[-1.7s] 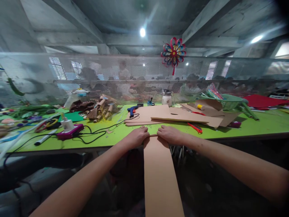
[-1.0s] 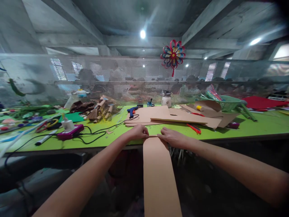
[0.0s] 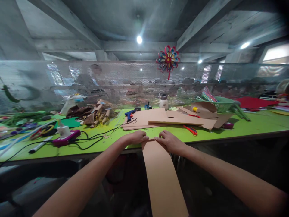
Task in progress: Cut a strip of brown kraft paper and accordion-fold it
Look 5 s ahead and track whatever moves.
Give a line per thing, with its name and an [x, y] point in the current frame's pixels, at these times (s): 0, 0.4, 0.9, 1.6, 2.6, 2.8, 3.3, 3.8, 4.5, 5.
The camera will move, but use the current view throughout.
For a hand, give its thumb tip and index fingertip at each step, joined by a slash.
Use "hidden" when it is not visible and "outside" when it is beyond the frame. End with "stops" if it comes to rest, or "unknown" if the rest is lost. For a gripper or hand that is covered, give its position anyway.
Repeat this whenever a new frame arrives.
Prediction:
brown kraft paper strip: [163, 176] [160, 168] [161, 172] [154, 173] [151, 172] [150, 171] [147, 171] [149, 171] [149, 172] [162, 168]
left hand: [149, 138]/[145, 142] [150, 135]/[145, 140] [150, 137]/[148, 142] [150, 140]/[146, 143] [152, 140]/[149, 142] [150, 139]/[148, 141] [149, 137]/[147, 140] [143, 136]/[139, 141] [141, 135]/[138, 140] [146, 138]/[146, 143]
right hand: [160, 143]/[156, 140] [159, 134]/[153, 132] [152, 135]/[155, 137] [150, 138]/[152, 142] [153, 138]/[152, 141] [153, 138]/[154, 140] [154, 137]/[157, 141] [154, 134]/[157, 138] [155, 133]/[158, 137] [158, 143]/[149, 132]

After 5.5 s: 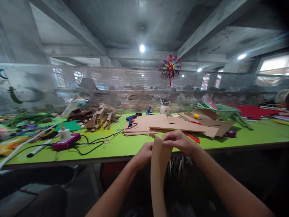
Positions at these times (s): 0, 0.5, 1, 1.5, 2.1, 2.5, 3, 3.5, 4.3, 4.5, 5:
brown kraft paper strip: [158, 172] [155, 170] [157, 185] [157, 185] [158, 185] [160, 187] [158, 184] [157, 183] [158, 181] stops
left hand: [160, 147]/[161, 148] [151, 143]/[152, 143] [150, 143]/[151, 142] [148, 143]/[151, 144] [150, 144]/[153, 144] [150, 145]/[152, 145] [143, 148]/[145, 150] [149, 139]/[145, 143] [152, 143]/[146, 146] [151, 144]/[147, 147] [150, 143]/[149, 146]
right hand: [164, 144]/[162, 145] [153, 143]/[154, 144] [153, 143]/[152, 143] [155, 143]/[153, 144] [157, 145]/[158, 145] [158, 144]/[158, 145] [158, 146]/[159, 147] [158, 146]/[158, 147] [158, 144]/[157, 145] [156, 142]/[154, 142] [152, 143]/[152, 145]

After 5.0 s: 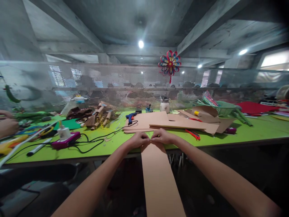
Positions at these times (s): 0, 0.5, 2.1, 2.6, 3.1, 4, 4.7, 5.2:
brown kraft paper strip: [159, 177] [160, 179] [147, 178] [161, 172] [155, 172] [156, 179] stops
left hand: [150, 141]/[149, 144] [150, 144]/[150, 144] [145, 142]/[143, 144] [154, 143]/[156, 143] [150, 128]/[152, 130] [150, 140]/[150, 142] [150, 141]/[150, 143] [146, 142]/[145, 145]
right hand: [152, 140]/[152, 142] [154, 142]/[154, 144] [159, 144]/[159, 146] [163, 147]/[154, 139] [160, 139]/[159, 140] [154, 141]/[153, 141] [154, 141]/[155, 142] [156, 142]/[157, 142]

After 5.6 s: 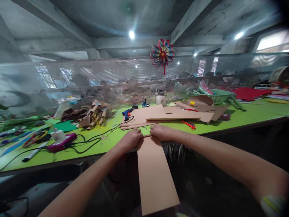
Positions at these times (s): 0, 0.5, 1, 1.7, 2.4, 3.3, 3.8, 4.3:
brown kraft paper strip: [154, 171] [155, 172] [157, 168] [158, 165] [156, 168] [153, 163] [148, 169] [149, 167]
left hand: [141, 138]/[142, 140] [143, 137]/[140, 142] [144, 139]/[142, 138] [147, 137]/[141, 141] [145, 139]/[143, 141] [139, 136]/[140, 137] [150, 146]/[155, 145] [148, 137]/[152, 140]
right hand: [154, 136]/[154, 136] [156, 139]/[158, 140] [155, 137]/[155, 138] [149, 135]/[148, 137] [151, 138]/[157, 141] [155, 129]/[156, 134] [152, 146]/[145, 141] [153, 137]/[154, 137]

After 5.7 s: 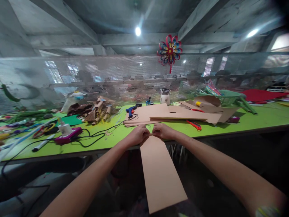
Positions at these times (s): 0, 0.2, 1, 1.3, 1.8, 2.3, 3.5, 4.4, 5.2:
brown kraft paper strip: [160, 170] [159, 170] [158, 170] [158, 171] [158, 171] [155, 163] [158, 169] [164, 174] [156, 163]
left hand: [149, 134]/[149, 136] [147, 134]/[148, 136] [146, 137]/[147, 137] [145, 139]/[148, 137] [147, 137]/[146, 140] [146, 138]/[144, 136] [149, 138]/[148, 139] [147, 143]/[151, 143] [153, 131]/[148, 135]
right hand: [154, 134]/[154, 135] [154, 134]/[155, 136] [158, 135]/[157, 136] [157, 136]/[156, 136] [157, 138]/[158, 139] [157, 138]/[156, 138] [151, 136]/[155, 138] [160, 145]/[147, 140] [154, 135]/[153, 136]

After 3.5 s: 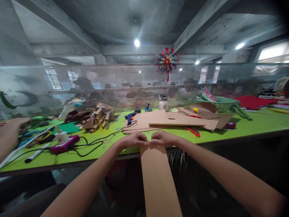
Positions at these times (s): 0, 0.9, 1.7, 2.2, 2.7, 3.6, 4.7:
brown kraft paper strip: [158, 178] [166, 183] [157, 173] [158, 180] stops
left hand: [149, 145]/[148, 146] [148, 150]/[151, 150] [153, 138]/[148, 142] [148, 143]/[147, 144] [148, 143]/[147, 144] [145, 143]/[147, 145] [143, 149]/[147, 148]
right hand: [151, 143]/[154, 145] [161, 153]/[147, 147] [154, 142]/[153, 143] [152, 143]/[150, 142] [153, 143]/[152, 143] [156, 143]/[155, 143] [161, 146]/[158, 146]

